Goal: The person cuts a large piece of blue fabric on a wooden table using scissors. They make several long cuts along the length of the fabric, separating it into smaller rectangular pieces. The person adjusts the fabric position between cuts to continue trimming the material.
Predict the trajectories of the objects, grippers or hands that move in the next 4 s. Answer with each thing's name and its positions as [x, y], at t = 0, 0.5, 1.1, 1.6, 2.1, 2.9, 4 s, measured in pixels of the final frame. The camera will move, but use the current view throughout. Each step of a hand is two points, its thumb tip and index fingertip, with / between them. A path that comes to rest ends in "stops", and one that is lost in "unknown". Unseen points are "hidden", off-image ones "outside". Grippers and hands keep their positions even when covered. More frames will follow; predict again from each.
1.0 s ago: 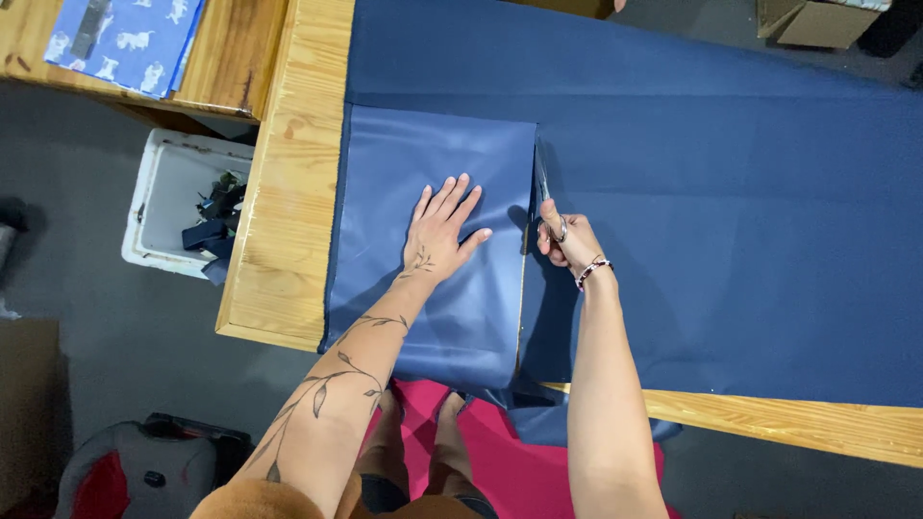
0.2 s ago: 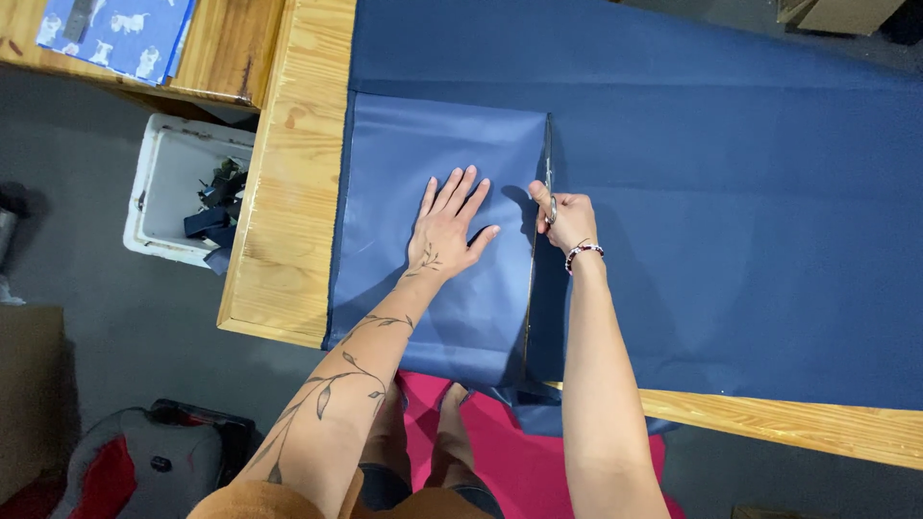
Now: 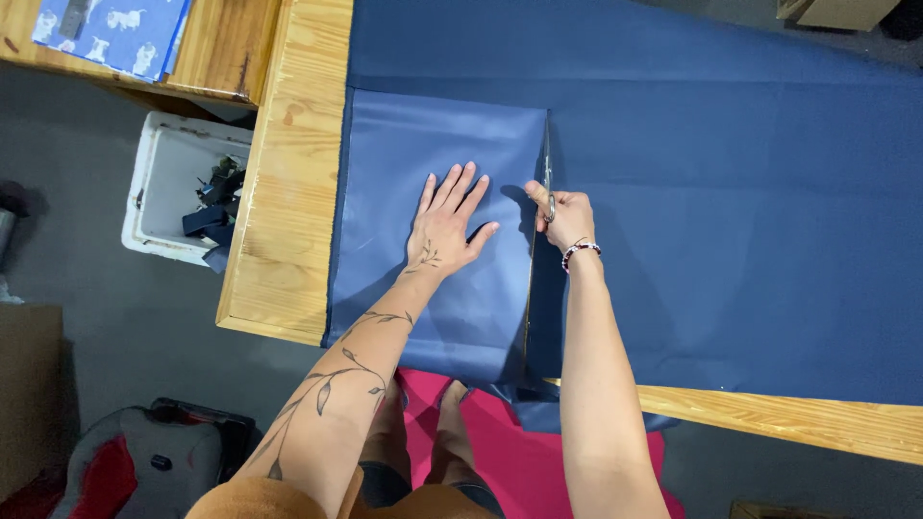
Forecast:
metal scissors: [549, 179] [595, 373] [572, 431] outside outside outside outside
left hand: [496, 223]/[488, 178] [497, 229]/[491, 181] [443, 446]/[457, 436] outside/[425, 508] outside outside outside
right hand: [525, 183]/[538, 223] [576, 383]/[584, 430] [545, 455]/[571, 491] outside outside outside outside

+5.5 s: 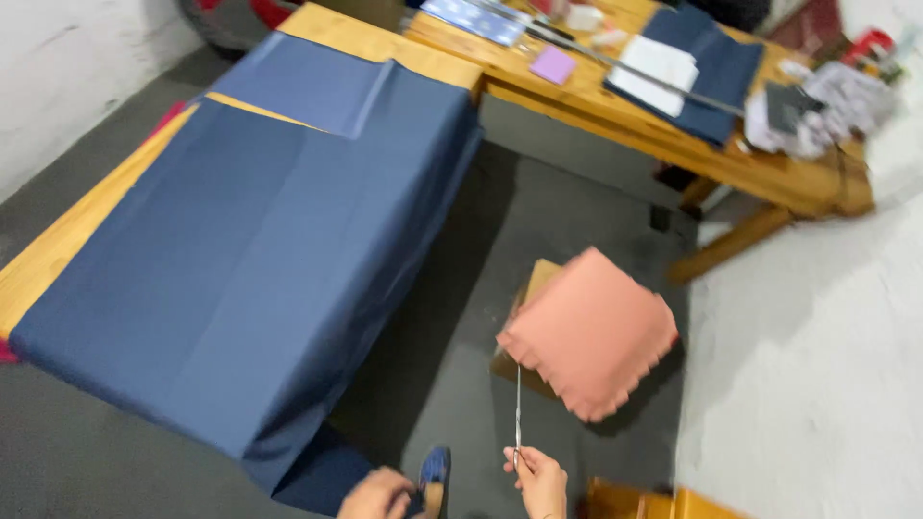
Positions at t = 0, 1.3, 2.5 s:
metal scissors: [518, 421] [502, 81] [475, 48]
large dark blue fabric: [260, 231] [260, 231] [303, 226]
left hand: [406, 498]/[413, 488] [241, 300]/[251, 325] [237, 281]/[163, 303]
right hand: [510, 453]/[505, 455] [511, 86]/[513, 81] [419, 86]/[432, 87]

